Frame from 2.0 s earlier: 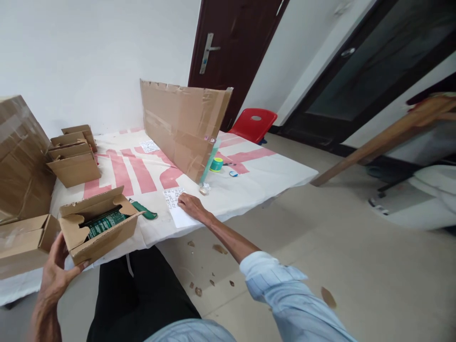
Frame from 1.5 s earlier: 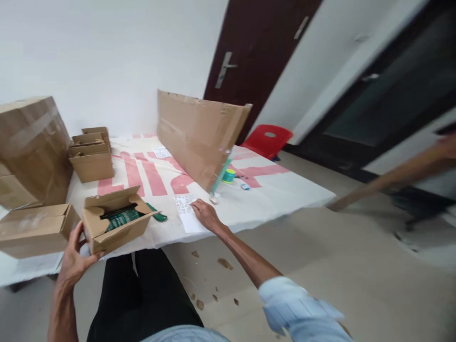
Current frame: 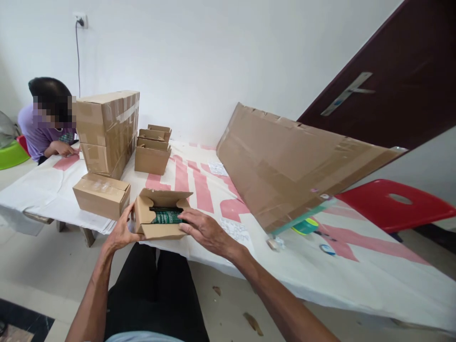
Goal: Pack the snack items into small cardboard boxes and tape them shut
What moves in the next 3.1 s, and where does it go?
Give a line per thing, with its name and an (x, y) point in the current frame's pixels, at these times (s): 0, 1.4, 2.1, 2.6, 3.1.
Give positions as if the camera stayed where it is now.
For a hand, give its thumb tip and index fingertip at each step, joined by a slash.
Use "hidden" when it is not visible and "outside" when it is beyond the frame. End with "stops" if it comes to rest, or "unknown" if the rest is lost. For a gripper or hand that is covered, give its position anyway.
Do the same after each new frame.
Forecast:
small open cardboard box: (161, 215) (162, 214) (165, 221) (174, 223) (174, 223)
green snack can: (167, 217) hidden (178, 203) (187, 187) (173, 187)
left hand: (144, 235)/(136, 200) (142, 226)/(143, 193) (146, 230)/(139, 188) (141, 201)/(143, 172) (164, 160)/(158, 145)

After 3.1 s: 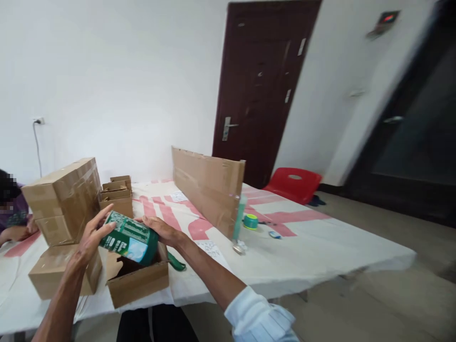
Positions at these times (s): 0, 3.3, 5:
small open cardboard box: (138, 276) (138, 276) (153, 253)
green snack can: (130, 238) (118, 200) (124, 216)
left hand: (114, 220)/(112, 206) (124, 218)/(115, 198) (132, 226)/(121, 219)
right hand: (145, 216)/(133, 223) (125, 200)/(125, 183) (168, 244)/(162, 242)

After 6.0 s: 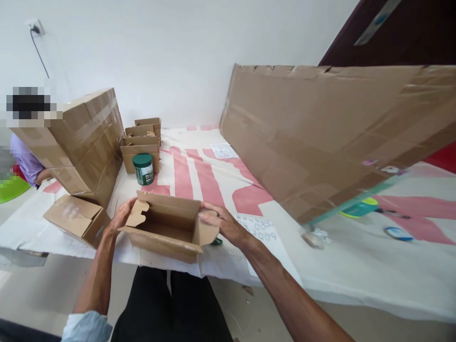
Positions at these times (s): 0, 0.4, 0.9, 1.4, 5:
small open cardboard box: (168, 226) (160, 240) (154, 267) (167, 267) (140, 180)
right hand: (197, 215)/(189, 211) (190, 214)/(184, 210) (196, 238)/(188, 220) (203, 244)/(209, 244) (169, 207)/(170, 190)

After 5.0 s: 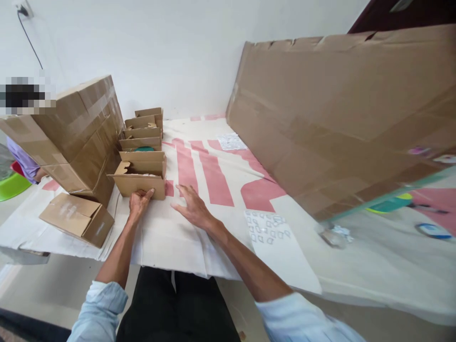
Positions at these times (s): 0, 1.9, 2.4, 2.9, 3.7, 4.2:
small open cardboard box: (141, 176) (141, 173) (143, 163) (142, 155) (141, 163) (141, 163)
green snack can: (145, 150) (142, 150) (144, 143) (143, 136) hidden hidden
small taped cardboard box: (77, 219) (77, 219) (77, 219) (77, 219) (78, 219) (110, 231)
left hand: (154, 189)/(151, 199) (152, 190)/(149, 200) (154, 177)/(153, 188) (157, 167)/(154, 175) (82, 240)/(104, 201) (126, 242)/(137, 207)
right hand: (172, 204)/(173, 186) (152, 156)/(154, 162) (163, 147)/(160, 156) (193, 209)/(191, 202) (212, 232)/(211, 227) (222, 241)/(223, 236)

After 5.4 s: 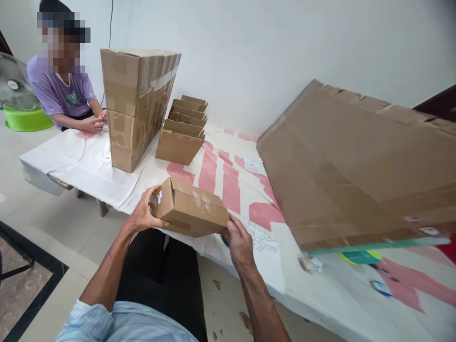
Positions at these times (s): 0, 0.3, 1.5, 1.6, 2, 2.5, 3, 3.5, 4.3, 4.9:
small taped cardboard box: (191, 208) (192, 209) (189, 211) (196, 207) (191, 201) (188, 199) (189, 199) (190, 199) (196, 205) (186, 211)
left hand: (168, 226)/(160, 186) (174, 228)/(165, 189) (197, 234)/(186, 190) (196, 233)/(186, 190) (176, 215)/(167, 182) (172, 208)/(164, 177) (172, 210)/(165, 177) (172, 210)/(165, 177) (180, 225)/(171, 185) (188, 232)/(179, 189)
right hand: (227, 220)/(221, 213) (238, 210)/(230, 207) (189, 196)/(187, 205) (203, 193)/(198, 200) (288, 222)/(288, 227) (274, 246)/(272, 248) (272, 247)/(270, 247) (272, 247)/(269, 248) (263, 212)/(255, 209) (184, 192)/(180, 195)

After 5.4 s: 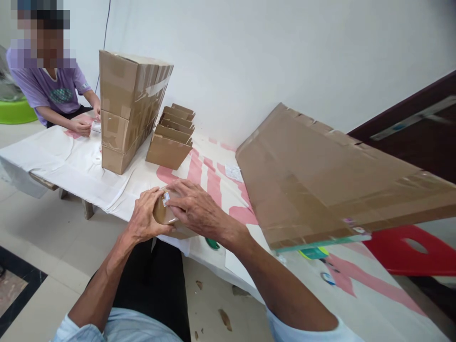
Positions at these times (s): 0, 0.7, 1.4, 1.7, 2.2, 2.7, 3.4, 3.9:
small taped cardboard box: (172, 213) (168, 211) (152, 200) (149, 198) (149, 200) (168, 210) (168, 216) (169, 216)
green utility knife: (212, 243) (212, 243) (212, 243) (212, 243) (212, 243) (212, 243) (208, 233) (206, 227)
left hand: (173, 231)/(168, 191) (150, 218)/(141, 180) (118, 200)/(118, 171) (114, 196)/(115, 171) (116, 197)/(116, 170) (144, 215)/(138, 178) (144, 215)/(135, 200) (147, 216)/(144, 201)
right hand: (173, 202)/(166, 207) (204, 213)/(198, 211) (186, 216)/(184, 205) (180, 213)/(178, 200) (180, 213)/(176, 199) (203, 216)/(195, 209) (200, 218)/(197, 213) (203, 218)/(204, 215)

